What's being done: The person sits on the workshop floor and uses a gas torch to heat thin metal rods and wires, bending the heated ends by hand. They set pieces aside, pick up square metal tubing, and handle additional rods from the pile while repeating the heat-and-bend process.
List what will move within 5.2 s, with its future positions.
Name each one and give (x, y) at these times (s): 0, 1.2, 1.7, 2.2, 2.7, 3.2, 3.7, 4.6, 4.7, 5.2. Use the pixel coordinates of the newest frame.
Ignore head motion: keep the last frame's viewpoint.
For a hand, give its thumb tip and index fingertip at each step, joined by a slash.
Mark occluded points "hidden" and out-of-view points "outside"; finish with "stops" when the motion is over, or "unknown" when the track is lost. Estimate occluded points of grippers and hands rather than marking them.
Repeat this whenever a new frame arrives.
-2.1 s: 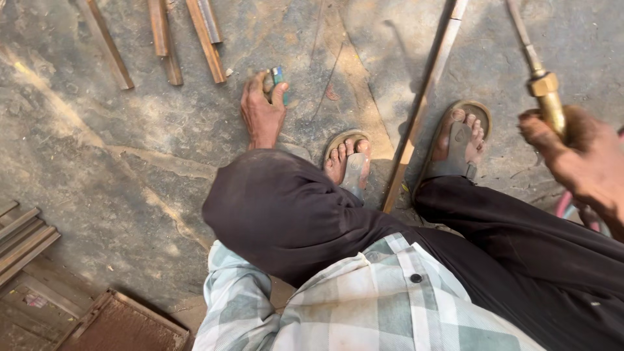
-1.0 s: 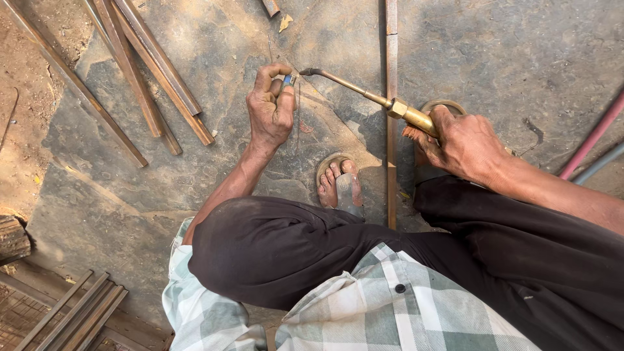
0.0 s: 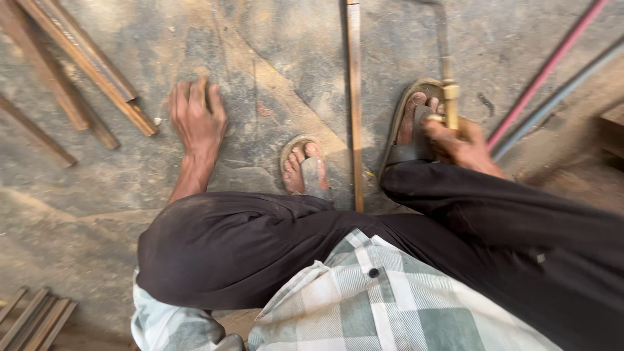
brass gas welding torch: (449, 92) (436, 75) (425, 74) (427, 73) (424, 72) stops
thin metal filler wire: (217, 37) (313, 45) (312, 19) (313, 20) (313, 21) (311, 24) (316, 25) (316, 19) stops
left hand: (216, 86)/(207, 83) (312, 40)/(306, 28) (306, 26)/(296, 18) (307, 26)/(301, 18) (306, 27)/(299, 21) (305, 32)/(298, 26) (310, 33)/(304, 25) (311, 26)/(304, 19) stops
right hand: (429, 125)/(432, 138) (425, 98)/(423, 103) (414, 105)/(414, 115) (419, 97)/(418, 106) (418, 96)/(413, 103) (418, 98)/(411, 102) (419, 98)/(414, 107) (416, 96)/(413, 102) stops

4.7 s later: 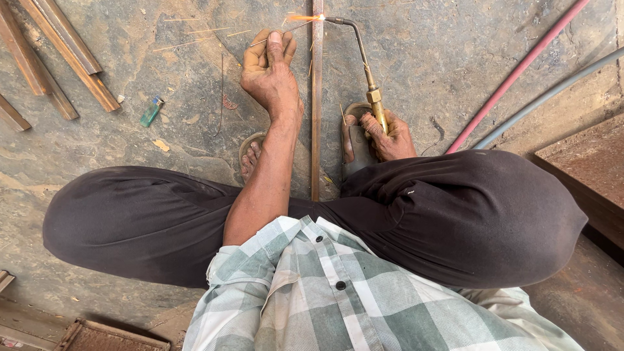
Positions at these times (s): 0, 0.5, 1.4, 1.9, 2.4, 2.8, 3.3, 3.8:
thin metal filler wire: (283, 33) (284, 31) (283, 31) (286, 27) (290, 30) (292, 29) stops
left hand: (275, 39)/(269, 31) (276, 36)/(272, 29) (275, 33)/(273, 27) (280, 31)/(279, 25) (280, 32)/(279, 27) (282, 31)/(281, 27) stops

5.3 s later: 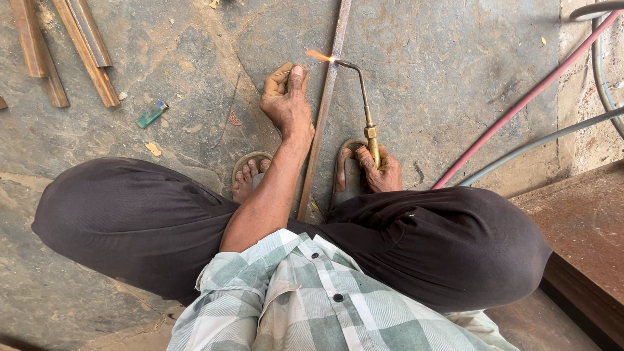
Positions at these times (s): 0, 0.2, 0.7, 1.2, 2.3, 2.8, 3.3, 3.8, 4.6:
brass gas welding torch: (371, 132) (371, 132) (371, 132) (371, 132) (403, 128) (429, 137) (420, 139) (379, 134) (366, 128)
thin metal filler wire: (305, 66) (305, 65) (307, 65) (309, 65) (300, 74) hidden hidden hidden (295, 57)
left hand: (297, 70)/(293, 65) (297, 70)/(294, 64) (300, 71)/(296, 65) (301, 70)/(296, 65) (293, 75)/(292, 66) (332, 106)/(319, 104) (330, 108)/(315, 104) (310, 96)/(300, 94) (287, 56)/(281, 48)
right hand: (360, 151)/(362, 156) (361, 151)/(362, 154) (361, 151)/(363, 156) (361, 151)/(364, 158) (387, 147)/(387, 153) (411, 150)/(413, 151) (405, 151)/(406, 151) (371, 152)/(366, 155) (359, 148)/(358, 155)

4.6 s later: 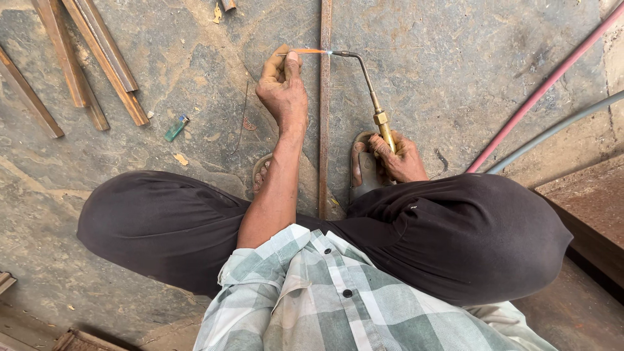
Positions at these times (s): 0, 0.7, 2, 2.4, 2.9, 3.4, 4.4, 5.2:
brass gas welding torch: (380, 118) (380, 116) (379, 113) (379, 112) (379, 112) (378, 111) (376, 111) (426, 102)
left hand: (291, 55)/(286, 47) (293, 53)/(288, 45) (290, 47)/(285, 39) (290, 48)/(286, 40) (291, 47)/(287, 39) (292, 47)/(287, 41) (291, 45)/(286, 39) (300, 66)/(298, 57)
right hand: (374, 139)/(375, 146) (374, 138)/(374, 143) (373, 135)/(374, 143) (372, 133)/(373, 141) (371, 133)/(372, 141) (370, 132)/(372, 140) (368, 132)/(372, 142) (409, 123)/(409, 126)

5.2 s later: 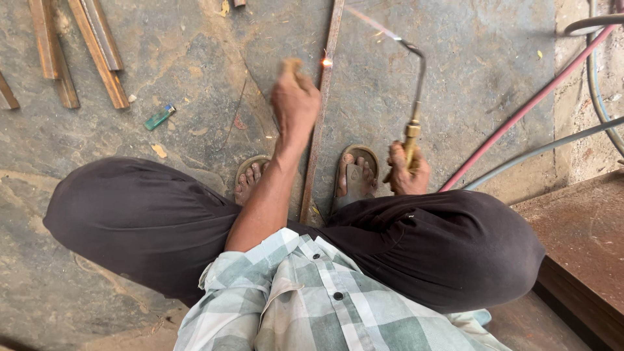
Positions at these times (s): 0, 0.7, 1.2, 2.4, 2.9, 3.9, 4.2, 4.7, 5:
brass gas welding torch: (412, 130) (396, 132) (370, 134) stops
left hand: (301, 79)/(300, 70) (332, 108)/(318, 107) (303, 56)/(303, 53) (306, 67)/(302, 62) stops
right hand: (396, 146)/(395, 149) (386, 149)/(379, 155) (362, 150)/(359, 156) stops

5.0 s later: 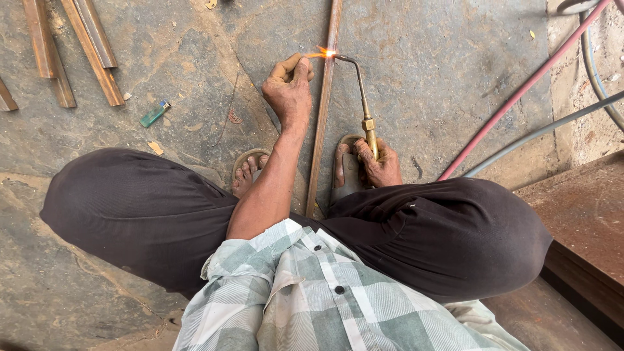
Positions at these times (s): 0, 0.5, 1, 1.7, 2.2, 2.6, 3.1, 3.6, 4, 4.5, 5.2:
brass gas welding torch: (368, 125) (367, 124) (366, 123) (368, 125) (368, 124) (368, 123) (368, 123) (367, 123) (367, 124) (389, 122) (378, 129)
left hand: (304, 58)/(301, 54) (304, 58)/(301, 54) (302, 56)/(300, 53) (306, 62)/(305, 57) (307, 61)/(305, 57) (308, 62)/(305, 57) (309, 62)/(306, 58) (308, 62)/(305, 57) (308, 61)/(305, 56) (322, 100)/(318, 93) (338, 113)/(325, 114)
right hand: (360, 142)/(360, 150) (359, 143)/(361, 149) (358, 142)/(359, 149) (360, 144)/(361, 152) (359, 144)/(361, 152) (360, 143)/(362, 151) (359, 143)/(362, 151) (359, 143)/(360, 149) (359, 143)/(360, 150) (377, 140)/(376, 144) (368, 148)/(369, 153)

